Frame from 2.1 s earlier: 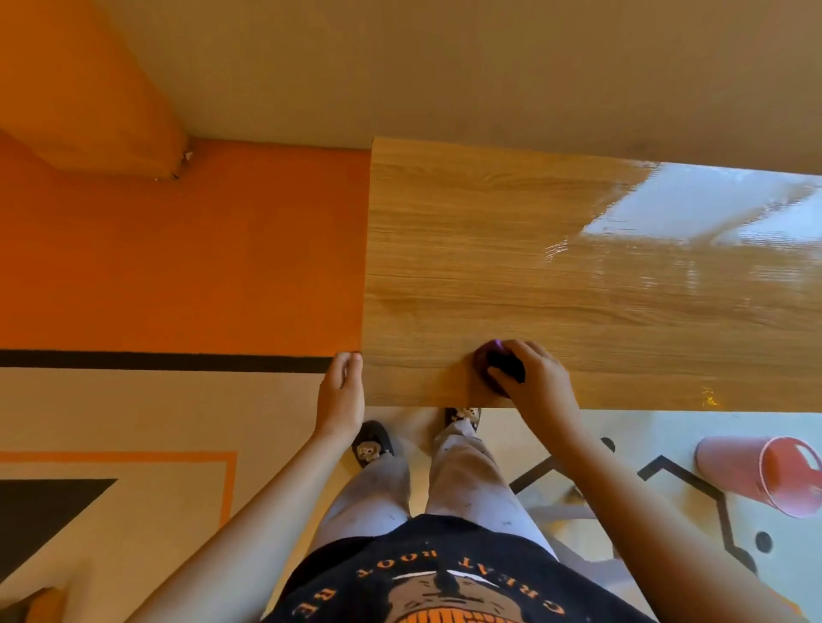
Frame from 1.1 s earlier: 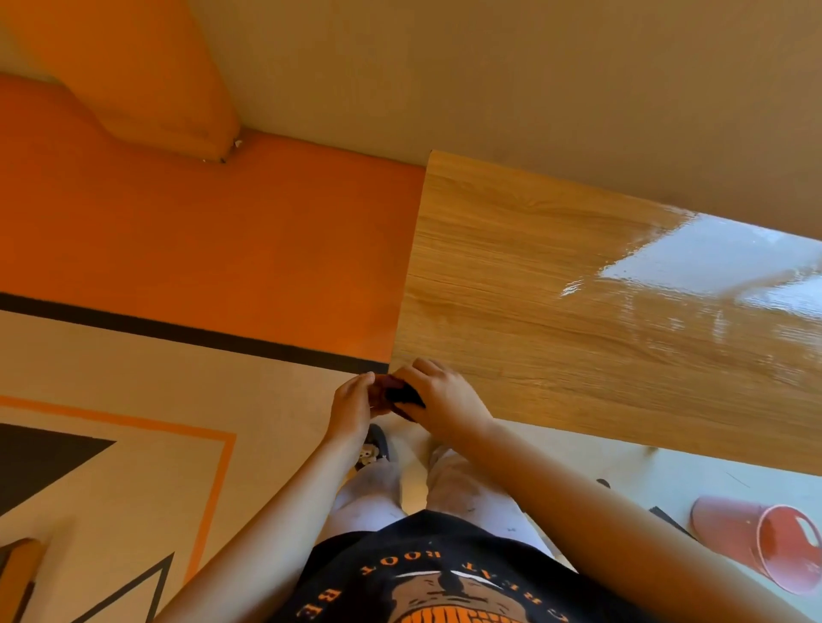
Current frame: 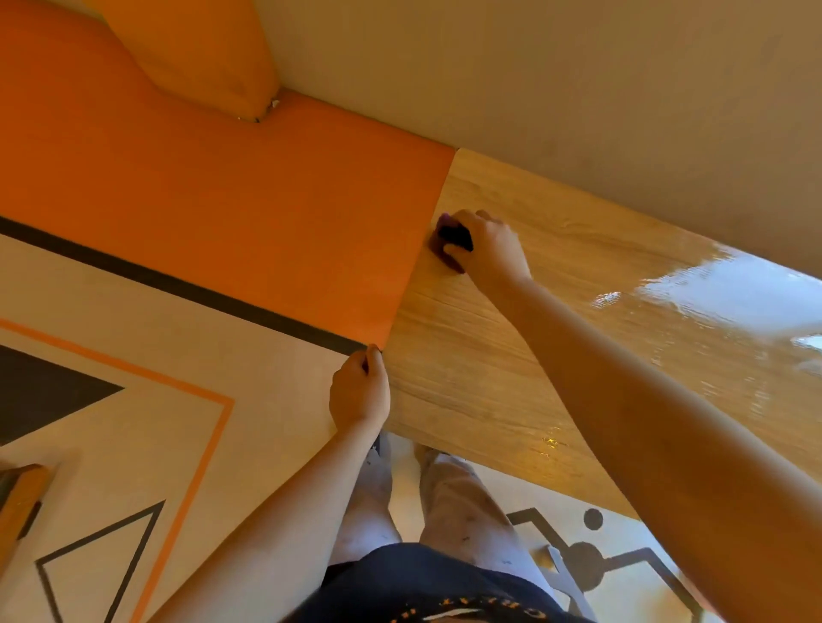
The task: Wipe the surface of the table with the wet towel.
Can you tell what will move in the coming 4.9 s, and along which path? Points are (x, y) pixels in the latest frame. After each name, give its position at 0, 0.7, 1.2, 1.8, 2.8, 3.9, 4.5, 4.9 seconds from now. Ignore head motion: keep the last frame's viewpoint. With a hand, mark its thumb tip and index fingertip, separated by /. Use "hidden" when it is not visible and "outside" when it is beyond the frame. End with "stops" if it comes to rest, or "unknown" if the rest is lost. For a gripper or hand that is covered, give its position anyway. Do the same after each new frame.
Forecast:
purple towel with black trim: (450, 240) (478, 176) (454, 173) (490, 190) (449, 334) (512, 441) (666, 504) (793, 561)
left hand: (366, 347)/(377, 379) (372, 337)/(375, 377) (378, 337)/(376, 378) (379, 337)/(376, 378) (378, 337)/(378, 379) (378, 337)/(384, 369) (443, 372)/(421, 339) (620, 516)/(620, 505)
right hand: (455, 243)/(452, 218) (483, 179)/(480, 156) (457, 172)/(450, 149) (495, 192)/(492, 164) (452, 344)/(445, 316) (506, 446)/(524, 427) (662, 508)/(678, 503) (791, 561)/(806, 553)

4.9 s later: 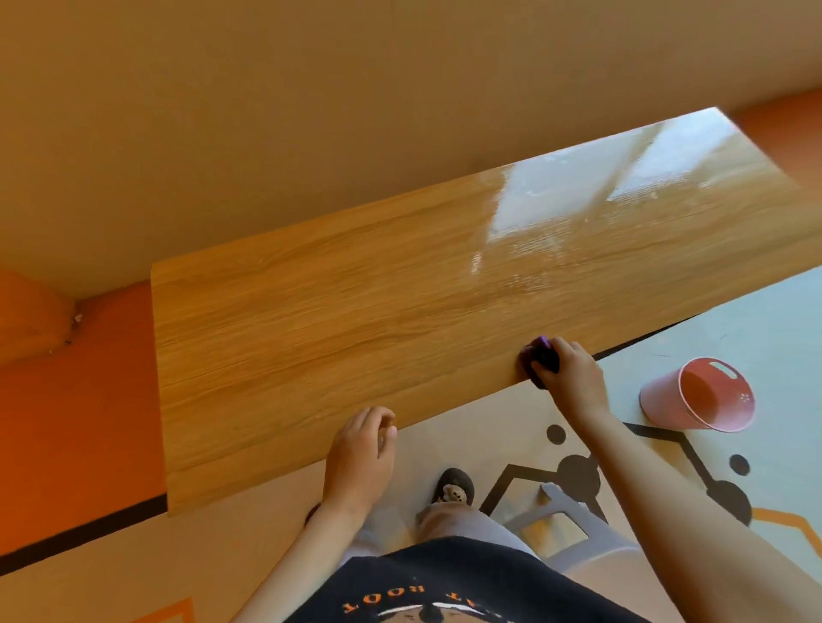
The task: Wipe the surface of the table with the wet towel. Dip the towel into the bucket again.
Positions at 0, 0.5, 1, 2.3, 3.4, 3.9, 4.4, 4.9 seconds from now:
purple towel with black trim: (539, 360) (568, 344) (470, 275) outside outside outside outside outside
left hand: (391, 425)/(395, 417) (449, 374)/(447, 358) (425, 352)/(419, 333) (750, 257)/(746, 246) outside outside outside outside
right hand: (536, 361)/(543, 348) (559, 340)/(569, 339) (466, 276)/(473, 268) outside outside outside outside outside

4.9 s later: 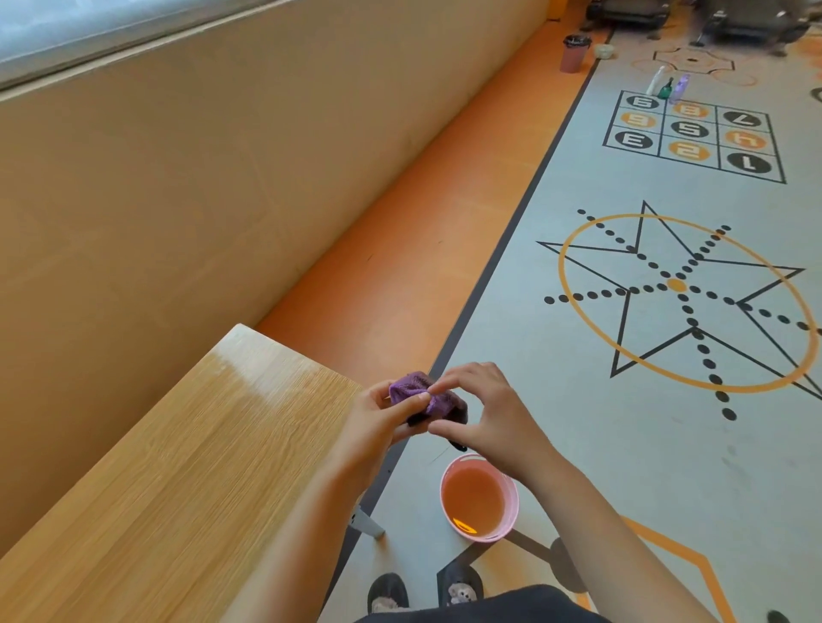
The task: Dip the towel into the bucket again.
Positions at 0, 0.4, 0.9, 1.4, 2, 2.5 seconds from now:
purple towel with black trim: (426, 399) (431, 398) (431, 393) (494, 429) (468, 502) (441, 503)
left hand: (433, 397)/(431, 385) (415, 404)/(416, 401) (445, 394)/(434, 399) (443, 415)/(469, 434) (444, 508)/(450, 503) (424, 511)/(430, 501)
right hand: (426, 422)/(427, 392) (450, 367)/(447, 368) (438, 368)/(423, 399) (512, 418)/(495, 407) (486, 502)/(476, 485) (456, 502)/(449, 493)

